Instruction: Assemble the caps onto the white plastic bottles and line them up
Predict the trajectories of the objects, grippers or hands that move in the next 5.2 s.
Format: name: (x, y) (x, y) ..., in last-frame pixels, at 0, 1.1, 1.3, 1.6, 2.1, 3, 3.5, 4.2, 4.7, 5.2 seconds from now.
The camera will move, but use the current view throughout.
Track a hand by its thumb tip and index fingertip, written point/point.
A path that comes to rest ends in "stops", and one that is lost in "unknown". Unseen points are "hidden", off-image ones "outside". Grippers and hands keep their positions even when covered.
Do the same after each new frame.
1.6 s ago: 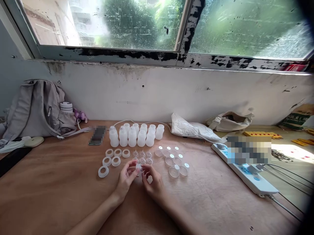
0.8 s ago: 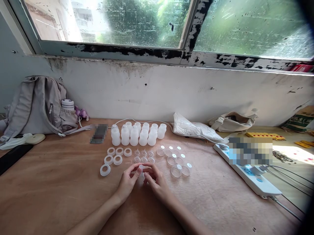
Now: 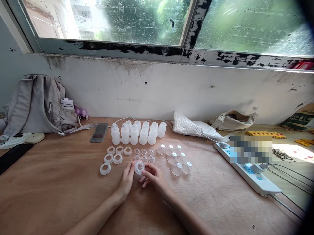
white screw ring: (139, 168) (142, 170) (142, 171) (142, 173) (142, 173) (142, 170) (142, 174) (141, 170) stops
clear silicone nipple: (140, 168) (142, 171) (142, 172) (142, 173) (142, 174) (142, 171) (142, 174) (141, 171) stops
left hand: (135, 162)/(141, 161) (141, 173)/(143, 168) (141, 174)/(143, 169) (141, 170)/(143, 170) (141, 170)/(143, 170) (140, 173)/(142, 168) (141, 170)/(141, 173) (140, 169)/(142, 168) (139, 172)/(142, 166) (139, 172)/(141, 168)

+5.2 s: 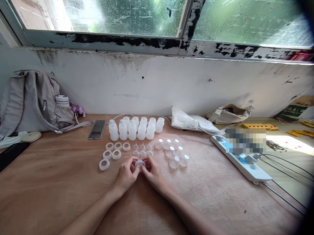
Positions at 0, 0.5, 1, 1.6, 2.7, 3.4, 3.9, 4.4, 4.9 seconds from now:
white screw ring: (139, 164) (139, 167) (135, 169) (137, 165) (150, 169) (152, 164) (152, 163) (152, 159) (147, 162)
clear silicone nipple: (139, 164) (139, 167) (138, 166) (140, 164) (152, 167) (155, 162) (155, 162) (156, 159) (151, 161)
white plastic bottle: (141, 132) (141, 132) (141, 132) (141, 132) (142, 132) (137, 153) (139, 168) (137, 165) (134, 167)
left hand: (137, 166)/(140, 162) (137, 166)/(139, 165) (137, 165)/(136, 163) (133, 161)/(137, 157) (145, 131)/(144, 129) (135, 159)/(137, 158) (134, 168)/(139, 163) (140, 172)/(139, 156) (135, 172)/(135, 159)
right hand: (142, 165)/(141, 164) (140, 167)/(140, 166) (141, 164)/(141, 162) (143, 163)/(145, 163) (152, 163)/(154, 166) (156, 159)/(156, 162) (157, 158)/(157, 161) (160, 156)/(158, 156) (155, 158)/(154, 158)

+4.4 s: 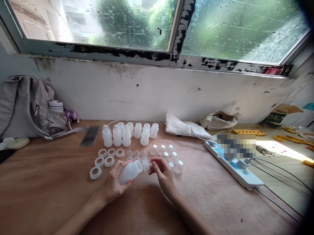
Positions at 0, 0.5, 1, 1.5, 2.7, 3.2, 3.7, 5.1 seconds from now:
white screw ring: (145, 165) (140, 168) (140, 170) (140, 172) (139, 174) (142, 176) (141, 171) (130, 156)
clear silicone nipple: (149, 164) (144, 167) (144, 168) (145, 171) (144, 172) (146, 175) (146, 169) (134, 151)
white plastic bottle: (130, 172) (126, 173) (126, 174) (126, 176) (127, 177) (129, 179) (129, 176) (120, 165)
left hand: (132, 179)/(132, 162) (128, 180)/(128, 166) (127, 181)/(128, 167) (128, 183)/(129, 168) (128, 185)/(130, 171) (130, 186)/(131, 171) (133, 186)/(132, 173) (124, 169)/(122, 161)
right hand: (153, 162)/(152, 161) (148, 164)/(147, 164) (148, 164)/(148, 168) (148, 165)/(151, 174) (141, 174)/(140, 170) (140, 175)/(142, 178) (144, 172)/(139, 167) (152, 146)/(151, 142)

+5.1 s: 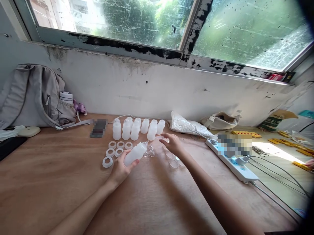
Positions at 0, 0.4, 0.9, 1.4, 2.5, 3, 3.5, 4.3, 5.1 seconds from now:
white screw ring: (142, 148) (147, 155) (148, 158) (154, 169) (156, 175) (157, 170) (158, 134) (144, 126) (145, 125)
clear silicone nipple: (146, 144) (152, 152) (153, 157) (160, 169) (163, 174) (162, 170) hidden hidden hidden
white plastic bottle: (133, 155) (135, 160) (135, 162) (139, 171) (141, 176) (143, 173) (149, 141) (143, 134) (144, 133)
clear dome cap: (161, 141) (153, 151) (155, 156) (162, 169) (163, 174) (163, 170) (162, 131) (145, 122) (146, 121)
left hand: (138, 159)/(134, 153) (139, 165)/(135, 153) (139, 166)/(136, 156) (143, 176)/(142, 163) (145, 183)/(144, 169) (145, 178)/(145, 164) (134, 159)/(131, 146) (126, 156)/(128, 149) (117, 161)/(117, 155)
right hand: (160, 141)/(160, 137) (158, 149)/(155, 148) (157, 154)/(155, 154) (160, 150)/(152, 162) (158, 153)/(154, 167) (158, 150)/(154, 162) (162, 131)/(161, 129) (143, 123)/(143, 121) (154, 154)/(154, 150)

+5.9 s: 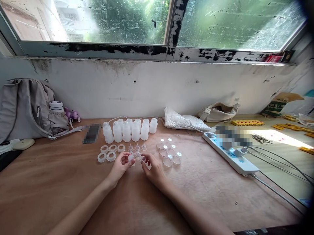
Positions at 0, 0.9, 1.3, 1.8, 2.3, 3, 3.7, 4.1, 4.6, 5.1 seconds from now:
white screw ring: (130, 159) (133, 168) (135, 169) (136, 169) (136, 174) (136, 167) stops
clear silicone nipple: (140, 159) (135, 167) (136, 168) (136, 168) (135, 173) (136, 167) stops
left hand: (135, 160)/(132, 157) (138, 172)/(133, 162) (138, 173)/(134, 163) (134, 166)/(135, 166) (134, 171)/(132, 172) (135, 168)/(135, 164) (134, 170)/(134, 166) (134, 169)/(135, 164) (134, 170)/(134, 166) (134, 169)/(134, 167)
right hand: (143, 162)/(140, 156) (140, 173)/(134, 164) (137, 166)/(135, 164) (138, 166)/(136, 164) (137, 170)/(137, 171) (137, 167)/(137, 164) (137, 169)/(136, 165) (137, 169)/(137, 164) (138, 170)/(136, 166) (136, 169)/(135, 167)

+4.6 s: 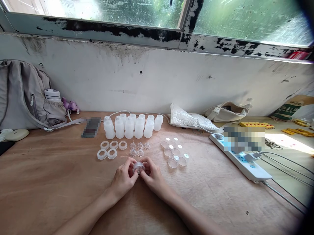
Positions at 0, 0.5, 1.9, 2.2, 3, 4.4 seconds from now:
white screw ring: (139, 168) (138, 168) (136, 167) (135, 167) (127, 158) (128, 157)
clear silicone nipple: (139, 168) (138, 169) (138, 166) (138, 166) (124, 160) (123, 155)
white plastic bottle: (148, 130) (148, 130) (148, 130) (148, 130) (150, 129) (141, 161)
left hand: (137, 171)/(137, 166) (137, 170)/(137, 167) (138, 172)/(140, 161) (137, 171)/(141, 160) (132, 162)/(125, 156) (129, 156)/(127, 150)
right hand: (141, 170)/(140, 166) (140, 169)/(139, 167) (140, 166)/(139, 162) (141, 166)/(139, 162) (147, 129)/(152, 125) (143, 165)/(140, 151)

